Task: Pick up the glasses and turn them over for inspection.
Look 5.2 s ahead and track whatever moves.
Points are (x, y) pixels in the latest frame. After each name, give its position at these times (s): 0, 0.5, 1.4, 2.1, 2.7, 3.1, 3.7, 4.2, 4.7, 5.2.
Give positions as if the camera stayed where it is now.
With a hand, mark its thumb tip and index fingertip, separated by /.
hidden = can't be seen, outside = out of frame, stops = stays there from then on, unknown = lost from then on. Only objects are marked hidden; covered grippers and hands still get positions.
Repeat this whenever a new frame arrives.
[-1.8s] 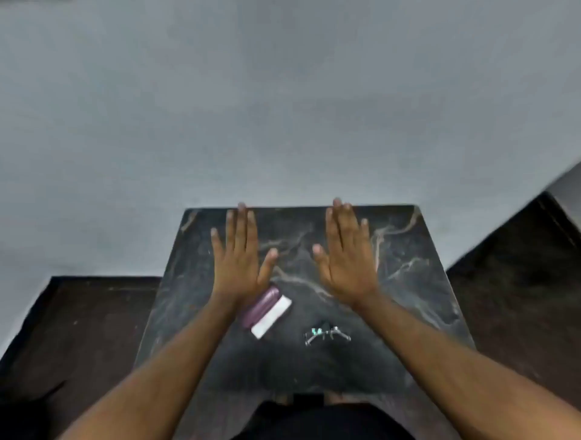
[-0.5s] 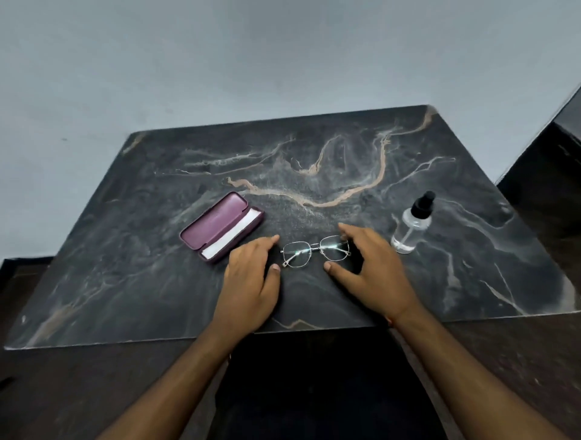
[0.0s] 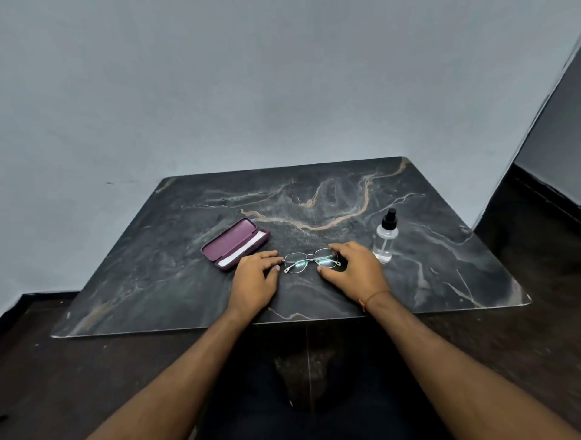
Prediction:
thin metal-framed glasses: (310, 259) (309, 248) (305, 247) (292, 242) (294, 239) (303, 237) (308, 246) (300, 247) (298, 239) (294, 236)
left hand: (276, 268)/(282, 258) (283, 253)/(287, 241) (270, 247)/(282, 240) (256, 240)/(268, 240) (260, 238)/(269, 223) (268, 243)/(276, 223) (270, 243)/(279, 257) (271, 248)/(280, 258) (265, 242)/(271, 256) (262, 240)/(270, 248)
right hand: (317, 268)/(328, 245) (318, 256)/(325, 238) (315, 254)/(327, 234) (306, 255)/(310, 230) (321, 241)/(320, 222) (322, 249)/(331, 216) (322, 249)/(331, 221) (319, 248)/(326, 224) (374, 236)/(415, 217) (366, 237)/(392, 211)

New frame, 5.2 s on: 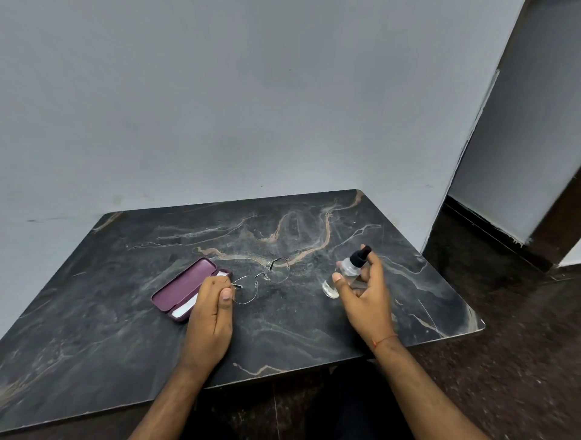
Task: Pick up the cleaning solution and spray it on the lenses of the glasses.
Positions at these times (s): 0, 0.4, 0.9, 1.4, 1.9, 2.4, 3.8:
clear spray bottle with black nozzle: (346, 273) (327, 296) (312, 299) (278, 304) (261, 313) (292, 303) (346, 279)
right hand: (334, 274)/(358, 246) (325, 278)/(324, 263) (310, 278)/(303, 257) (263, 308)/(266, 263) (248, 318)/(244, 279) (276, 306)/(276, 265) (347, 278)/(377, 250)

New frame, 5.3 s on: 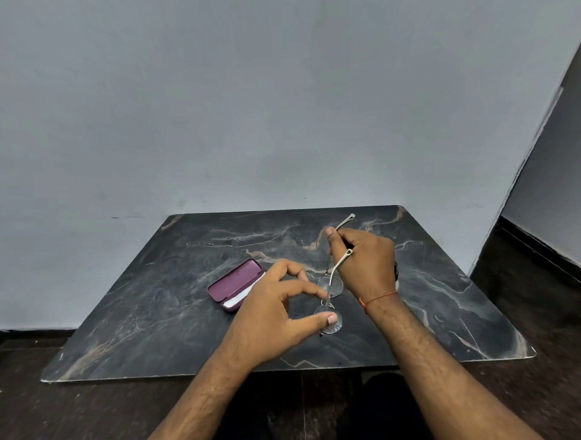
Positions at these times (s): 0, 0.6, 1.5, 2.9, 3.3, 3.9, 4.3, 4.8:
thin metal-framed glasses: (330, 298) (315, 287) (307, 293) (310, 286) (304, 288) stops
clear spray bottle with black nozzle: (384, 287) (384, 287) (384, 287) (311, 304) (318, 303) (342, 297) (380, 284) (406, 282)
left hand: (334, 316)/(328, 295) (282, 294)/(282, 287) (281, 301)/(282, 289) (279, 294)/(277, 287) stops
right hand: (333, 225)/(337, 252) (348, 230)/(349, 257) (365, 276)/(370, 263) (301, 312)/(293, 275) (304, 309)/(300, 273) (332, 298)/(326, 267) (370, 286)/(375, 256) (388, 281)/(409, 261)

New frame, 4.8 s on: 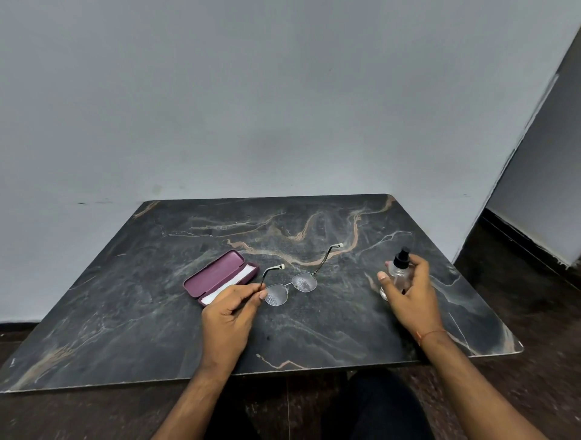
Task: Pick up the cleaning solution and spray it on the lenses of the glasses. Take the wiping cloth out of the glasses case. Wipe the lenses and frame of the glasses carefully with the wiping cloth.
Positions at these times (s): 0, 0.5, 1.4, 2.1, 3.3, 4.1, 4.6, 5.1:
thin metal-framed glasses: (290, 285) (300, 295) (309, 278) stops
white wiping cloth: (228, 284) (228, 284) (228, 284) (228, 284) (204, 295) (200, 290) (268, 255) (336, 290)
left hand: (261, 294)/(262, 284) (269, 298)/(271, 291) (277, 291)/(280, 291) (234, 291)/(234, 268) (218, 300)/(196, 274) (221, 305)/(198, 273) (217, 299)/(195, 275) (253, 310)/(248, 280)
right hand: (377, 275)/(401, 255) (358, 250)/(348, 287) (350, 304)/(347, 314) (349, 300)/(353, 307) (230, 284)/(240, 285) (230, 281)/(236, 286) (289, 243)/(285, 241) (328, 274)/(330, 266)

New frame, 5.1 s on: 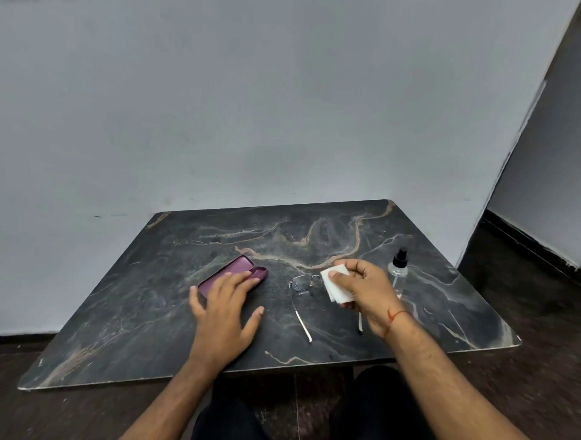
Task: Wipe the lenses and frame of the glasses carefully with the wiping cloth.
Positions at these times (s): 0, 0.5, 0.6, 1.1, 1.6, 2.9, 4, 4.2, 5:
white wiping cloth: (337, 284) (342, 283) (335, 281) (312, 280) (313, 273) (309, 274) (308, 277) (312, 276) (306, 271)
left hand: (261, 310)/(256, 282) (294, 291)/(294, 281) (294, 289)/(294, 283) (291, 288)/(292, 281) (288, 287)/(290, 273) (297, 299)/(296, 296) stops
right hand: (331, 274)/(333, 267) (327, 286)/(328, 277) (325, 288)/(325, 276) (312, 291)/(314, 280) (310, 287)/(313, 284) (307, 290)/(302, 286) (309, 294)/(307, 294) (311, 290)/(310, 287) (304, 288)/(303, 286)

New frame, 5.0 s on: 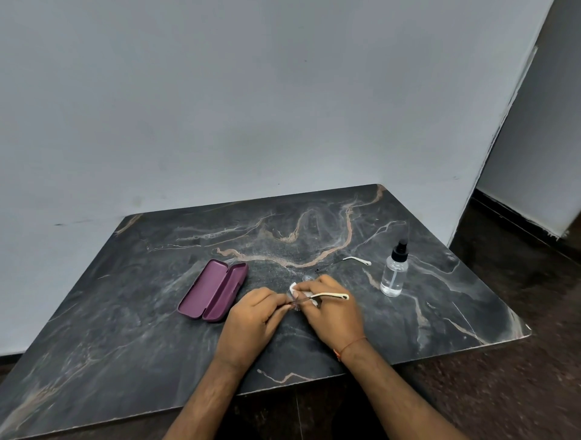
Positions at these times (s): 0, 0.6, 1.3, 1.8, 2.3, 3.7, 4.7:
thin metal-framed glasses: (304, 287) (301, 288) (301, 273) (305, 273) (304, 274) (302, 273) (298, 286)
white wiping cloth: (298, 292) (304, 314) (285, 287) (291, 283) (290, 287) (285, 290) (276, 293)
left hand: (288, 302)/(286, 300) (284, 298)/(284, 295) (272, 285)/(271, 283) (269, 289)/(271, 285) (268, 288)/(269, 283) (268, 289)/(267, 285) (260, 290)/(263, 284)
right hand: (296, 293)/(294, 290) (296, 306)/(300, 308) (291, 288)/(284, 281) (292, 292)/(286, 279) (290, 293)/(285, 281) (290, 293)/(283, 286) (285, 302)/(281, 288)

